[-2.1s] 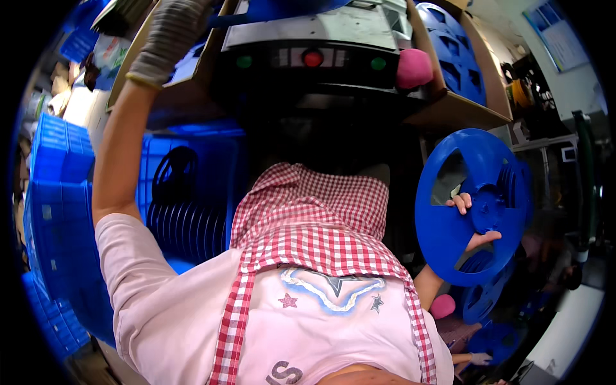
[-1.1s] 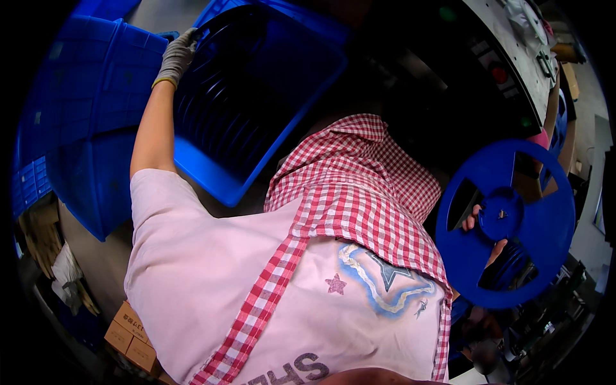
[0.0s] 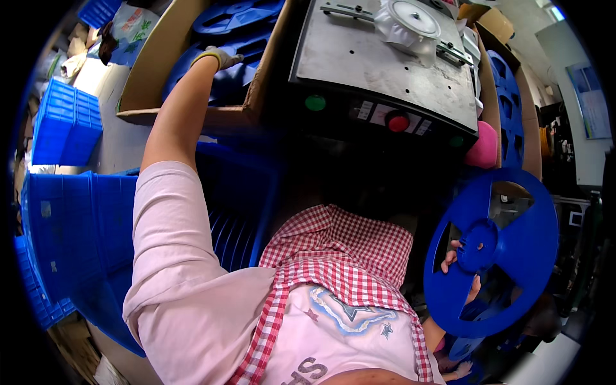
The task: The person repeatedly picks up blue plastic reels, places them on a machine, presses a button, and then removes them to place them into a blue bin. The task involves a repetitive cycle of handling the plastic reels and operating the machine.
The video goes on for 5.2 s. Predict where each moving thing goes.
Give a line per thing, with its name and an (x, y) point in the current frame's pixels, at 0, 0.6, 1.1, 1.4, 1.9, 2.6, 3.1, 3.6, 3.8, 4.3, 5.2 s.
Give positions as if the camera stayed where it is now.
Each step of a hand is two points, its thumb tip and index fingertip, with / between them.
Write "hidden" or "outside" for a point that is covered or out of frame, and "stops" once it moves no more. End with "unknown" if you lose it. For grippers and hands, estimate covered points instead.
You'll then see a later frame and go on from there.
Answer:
blue reel half with hub: (480, 245) (472, 231) (381, 129) (390, 137) (423, 135) (426, 138) (415, 98) (397, 6) (399, 17) stops
flat blue reel half: (214, 69) (186, 30) (321, 116) (347, 123) (359, 125) (377, 136) (373, 132) (382, 36) (384, 41) (394, 42) (394, 42)
left hand: (245, 58)/(226, 45) (180, 41)/(179, 49) (351, 156)/(353, 131) (371, 171)/(374, 148) (376, 177)/(379, 161) (388, 186)/(378, 126) (331, 114)/(353, 89) (306, 15)/outside (300, 12)/(316, 2) (297, 95)/(281, 51) (347, 248)/(352, 247)
right hand: (480, 283)/(470, 245) (485, 263)/(459, 232) (387, 168)/(393, 129) (398, 175)/(403, 137) (400, 177)/(408, 137) (402, 177)/(411, 135) (418, 140)/(427, 92) (404, 16)/outside (398, 17)/outside (451, 131)/(478, 89) (418, 231)/(416, 235)

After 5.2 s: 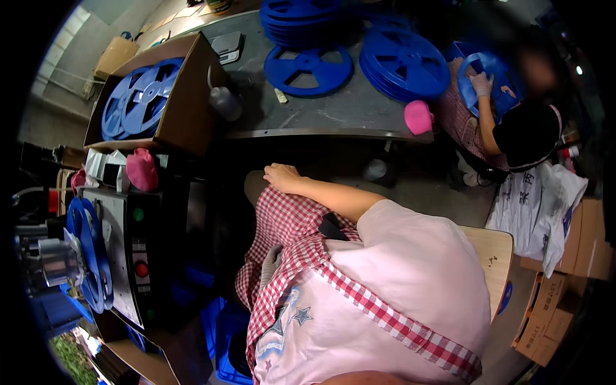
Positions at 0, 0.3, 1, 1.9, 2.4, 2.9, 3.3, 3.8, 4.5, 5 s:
blue reel half with hub: (85, 252) (85, 252) (85, 252) (102, 321) outside (267, 363) hidden hidden hidden hidden
flat blue reel half: (97, 258) (97, 258) (97, 258) (112, 311) outside (275, 360) hidden hidden hidden hidden
flat blue reel half: hidden hidden hidden hidden hidden hidden hidden hidden (113, 335) (104, 378)
left hand: (281, 253)/(282, 246) (274, 249)/(275, 241) (95, 283)/(78, 270) (125, 367)/(113, 361) outside (265, 384)/outside outside outside/(149, 382) (133, 348)/(118, 348) outside
right hand: (264, 177)/(270, 176) (286, 159)/(290, 162) (264, 232)/(262, 229) (275, 213)/(274, 210) (282, 205)/(281, 202) (285, 202)/(284, 200) (195, 163)/(191, 163) (165, 51)/(160, 32) outside unknown

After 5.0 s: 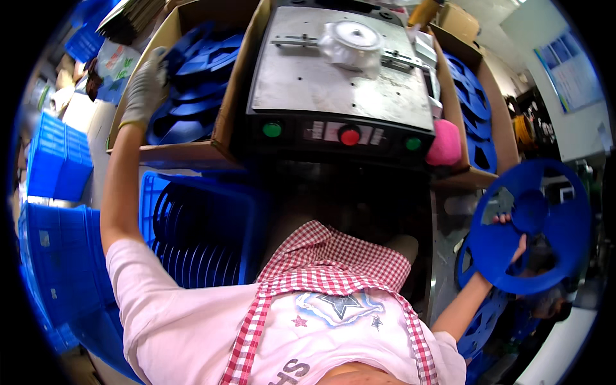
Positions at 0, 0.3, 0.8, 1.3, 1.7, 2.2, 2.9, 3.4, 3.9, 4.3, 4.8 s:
blue reel half with hub: (530, 212) (486, 239) (461, 340) (476, 325) (469, 311) (491, 322) (494, 302) (495, 303) (494, 297) (476, 274) (444, 89)
flat blue reel half: (188, 48) (302, 127) (457, 341) (461, 295) (464, 296) (480, 276) (475, 276) (472, 280) (469, 274) (424, 252) (411, 135)
left hand: (167, 68)/(165, 52) (276, 250)/(324, 242) (413, 371)/(449, 365) (443, 322)/(476, 287) (445, 312)/(473, 291) (472, 312)/(483, 285) (468, 319)/(485, 282) (464, 316)/(481, 280) (464, 317)/(481, 281) (458, 309)/(470, 274) (320, 96)/(331, 87)
right hand: (523, 235)/(512, 216) (483, 269)/(468, 240) (463, 342)/(463, 325) (468, 338)/(472, 320) (460, 316)/(463, 307) (478, 340)/(489, 319) (473, 320)/(489, 298) (472, 323)/(488, 300) (469, 318)/(487, 294) (461, 315)/(491, 277) (454, 135)/(456, 88)

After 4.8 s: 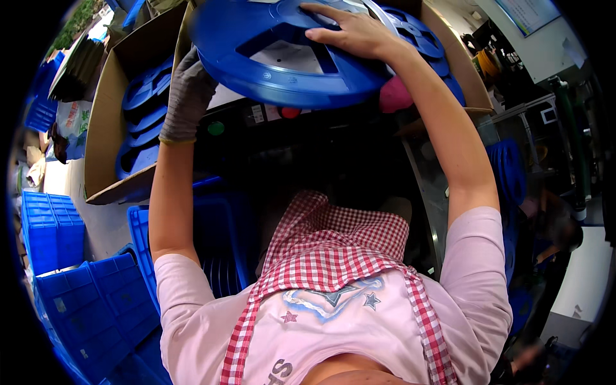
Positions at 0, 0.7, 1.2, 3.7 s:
blue reel half with hub: (303, 14) (286, 27) (286, 27) (139, 284)
flat blue reel half: (294, 58) (286, 49) (286, 49) (138, 291)
left hand: (213, 61)/(220, 52) (202, 115)/(178, 87) (208, 141)/(185, 110) (119, 270)/(117, 260)
right hand: (311, 40)/(315, 10) (360, 53)/(366, 7) (374, 104)/(386, 67) (538, 241)/(547, 230)

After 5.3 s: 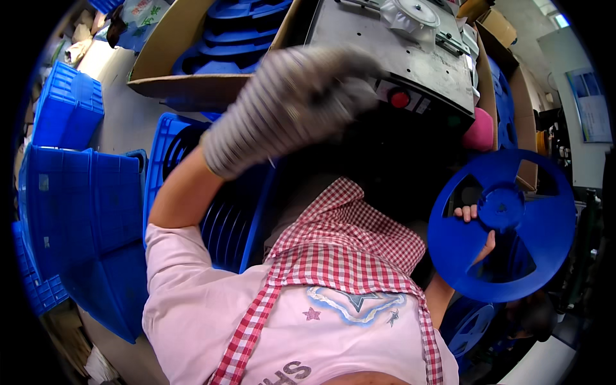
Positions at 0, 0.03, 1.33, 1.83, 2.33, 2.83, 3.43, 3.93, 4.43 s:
blue reel half with hub: (501, 209) (505, 213) (513, 219) (486, 345) (505, 310) (514, 258) (511, 255) (502, 255) (544, 105)
flat blue reel half: hidden hidden (470, 128) (491, 339) (486, 291) (504, 224) (491, 222) (478, 214) (494, 144)
left hand: (384, 134)/(408, 95) (340, 66)/(357, 39) (419, 288)/(472, 252) (449, 370)/(493, 338) (469, 309)/(497, 288) (477, 274)/(507, 249) (487, 271)/(504, 224) (485, 268)/(498, 228) (430, 76)/(426, 47)
right hand: (489, 230)/(479, 208) (496, 235)/(486, 211) (503, 251)/(482, 213) (471, 327)/(478, 306) (486, 309)/(491, 286) (495, 277)/(514, 253) (487, 275)/(510, 250) (492, 277)/(513, 239) (538, 156)/(541, 93)

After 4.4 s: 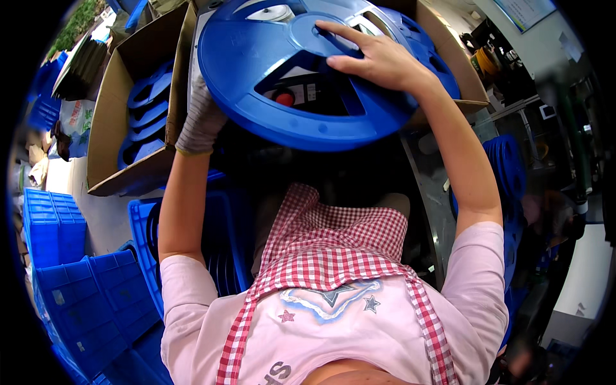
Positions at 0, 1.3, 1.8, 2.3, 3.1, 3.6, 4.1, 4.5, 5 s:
blue reel half with hub: (316, 34) (298, 26) (298, 23) (298, 23) (298, 23) (286, 11) (207, 176) (193, 242) hidden
flat blue reel half: (306, 82) (298, 52) (300, 45) (300, 45) (300, 45) (292, 32) (210, 191) (194, 249) hidden
blue reel half with hub: hidden hidden (448, 88) (437, 89) (452, 76) (550, 167) (523, 178) (497, 159) (512, 165)
left hand: (228, 80)/(233, 63) (218, 85)/(209, 69) (222, 135)/(193, 107) (214, 175)/(207, 150) (243, 89)/(254, 55) (237, 24)/(247, 11) unknown
right hand: (328, 64)/(323, 26) (312, 26)/(316, 2) (372, 106)/(378, 64) (445, 100)/(445, 85) (462, 89)/(463, 71) (542, 184)/(533, 163) (526, 209)/(508, 179) (496, 195)/(473, 166) (507, 195)/(485, 168)

